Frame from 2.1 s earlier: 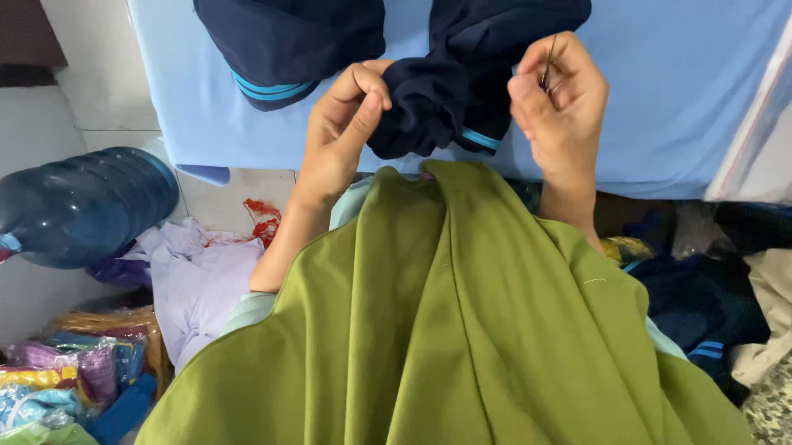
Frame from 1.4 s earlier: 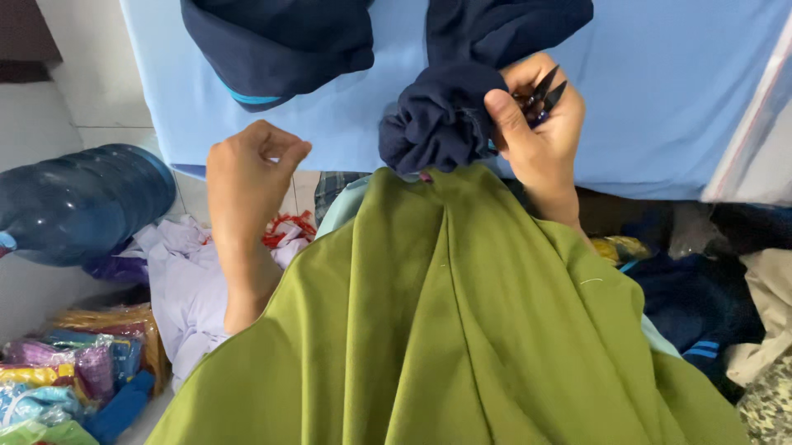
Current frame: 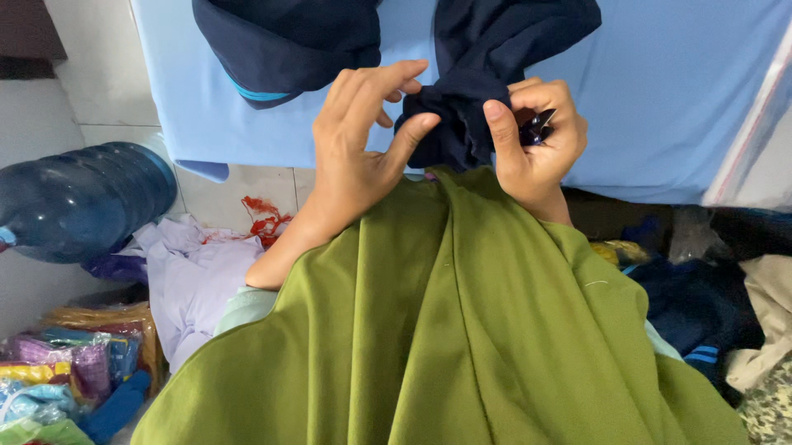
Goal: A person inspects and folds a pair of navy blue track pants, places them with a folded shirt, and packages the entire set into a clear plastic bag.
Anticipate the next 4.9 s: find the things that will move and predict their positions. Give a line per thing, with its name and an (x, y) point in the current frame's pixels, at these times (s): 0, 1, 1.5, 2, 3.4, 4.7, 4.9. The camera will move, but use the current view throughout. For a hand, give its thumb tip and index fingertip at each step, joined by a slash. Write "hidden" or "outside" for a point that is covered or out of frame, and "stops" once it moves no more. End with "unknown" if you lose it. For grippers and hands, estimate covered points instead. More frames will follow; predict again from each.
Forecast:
small black thread snips: (536, 127) (461, 122) (446, 116) (482, 89) (497, 138) (503, 129) (503, 119)
left hand: (431, 114)/(420, 81) (404, 103)/(408, 122) (411, 120)/(414, 140) (330, 121)/(353, 147) (428, 119)/(427, 116) (414, 112)/(419, 117) (417, 112)/(421, 117)
right hand: (496, 108)/(513, 121) (439, 137)/(453, 125) (433, 126)/(453, 123) (454, 97)/(478, 109) (463, 138)/(477, 139) (472, 115)/(486, 122) (475, 118)/(496, 112)

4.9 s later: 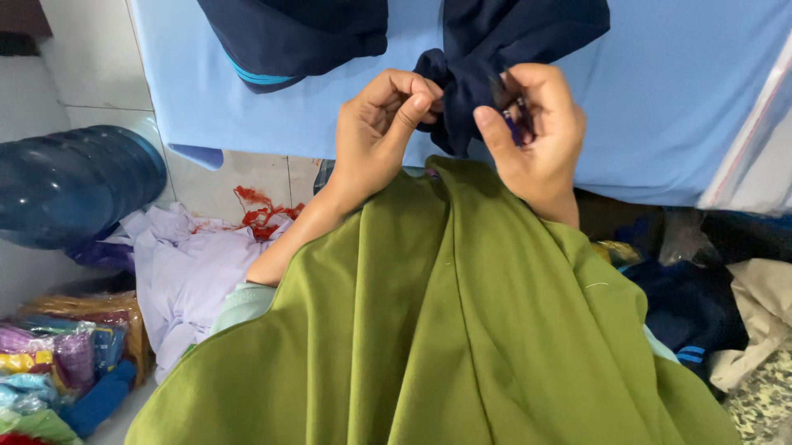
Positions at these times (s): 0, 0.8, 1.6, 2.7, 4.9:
navy blue track pants with light blue stripes: (489, 43) (493, 48) (488, 43) (498, 56) outside
small black thread snips: (512, 111) (470, 109) (499, 123) (565, 113) hidden
left hand: (425, 102)/(428, 107) (442, 113)/(444, 116) (367, 120)/(374, 161) (432, 129)/(447, 128) outside
right hand: (484, 110)/(505, 104) (467, 121)/(480, 118) (452, 132)/(473, 121) (574, 126)/(525, 83) unknown

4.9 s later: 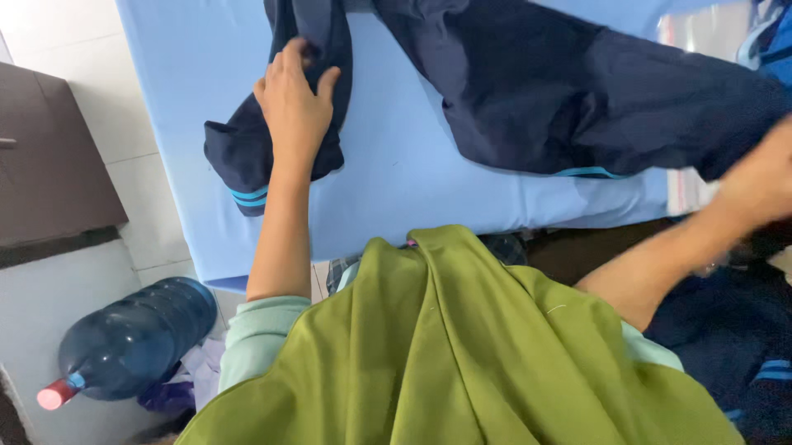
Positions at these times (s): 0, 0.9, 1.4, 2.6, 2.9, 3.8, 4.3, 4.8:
navy blue track pants with light blue stripes: (495, 62) (400, 153) (404, 155) (405, 177) (403, 178) (410, 188) (411, 186) (405, 158)
small black thread snips: hidden (636, 193) (529, 103) hidden hidden (479, 150) (477, 153) hidden
left hand: (337, 77)/(298, 46) (288, 224)/(277, 218) (253, 85)/(260, 86) (372, 201)/(383, 182) (377, 166)/(359, 142) (371, 165)/(362, 162) (380, 159)/(351, 129) (437, 217)/(427, 217)

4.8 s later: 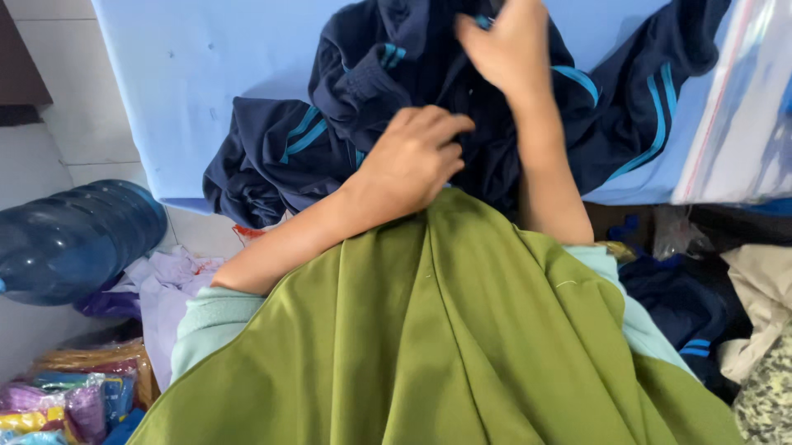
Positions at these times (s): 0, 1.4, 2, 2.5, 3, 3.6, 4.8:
navy blue track pants with light blue stripes: (433, 87) (438, 19) (415, 57) (424, 72) (427, 88) (429, 94) (416, 99)
small black thread snips: hidden (573, 71) hidden hidden hidden hidden (566, 127)
left hand: (464, 168)/(451, 165) (387, 49)/(375, 4) (271, 92)/(351, 55) (353, 112)/(375, 87) (329, 104)/(346, 98) (332, 59)/(354, 36) (260, 135)/(251, 136)
right hand: (466, 25)/(491, 19) (621, 19)/outside (471, 78)/(482, 20) (589, 56)/(570, 79) (540, 104)/(549, 119) (538, 93)/(545, 118) (557, 134)/(541, 126)

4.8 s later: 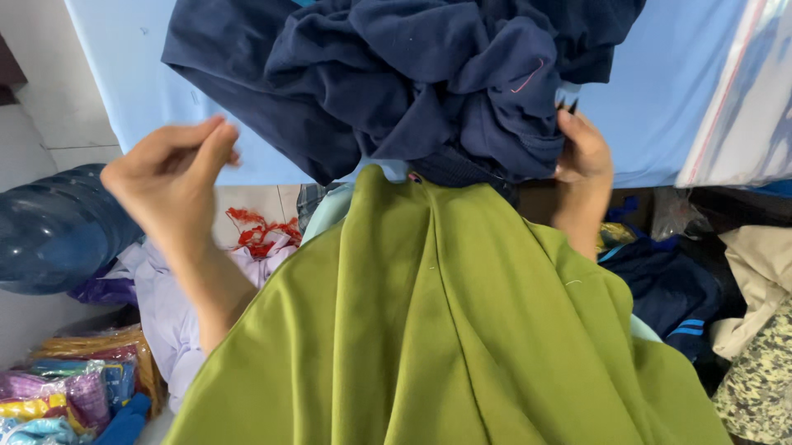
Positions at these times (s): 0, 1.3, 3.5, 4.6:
navy blue track pants with light blue stripes: (408, 80) (403, 87) (430, 84) (421, 83)
small black thread snips: (567, 111) (595, 225) hidden hidden
left hand: (237, 127)/(228, 128) (273, 241)/(258, 246) (415, 112)/(369, 39) (380, 56)/(381, 60)
right hand: (557, 118)/(540, 109) (563, 236)/(550, 233) unknown

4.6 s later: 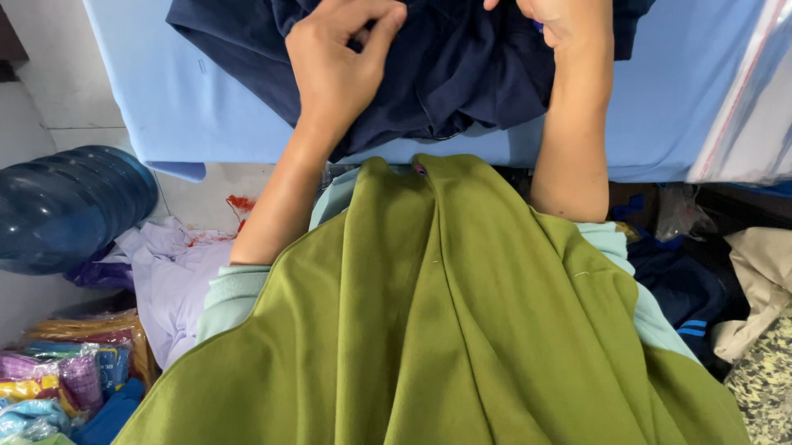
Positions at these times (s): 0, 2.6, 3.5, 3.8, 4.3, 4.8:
navy blue track pants with light blue stripes: (433, 62) (434, 43) (433, 40) (427, 38) (433, 28) (435, 37)
small black thread snips: hidden outside hidden hidden (648, 8) (604, 227)
left hand: (398, 17)/(399, 22) outside/(364, 20) outside/(371, 14) outside/(370, 11) (421, 29)/(379, 10) outside
right hand: (532, 19)/(501, 15) outside unknown

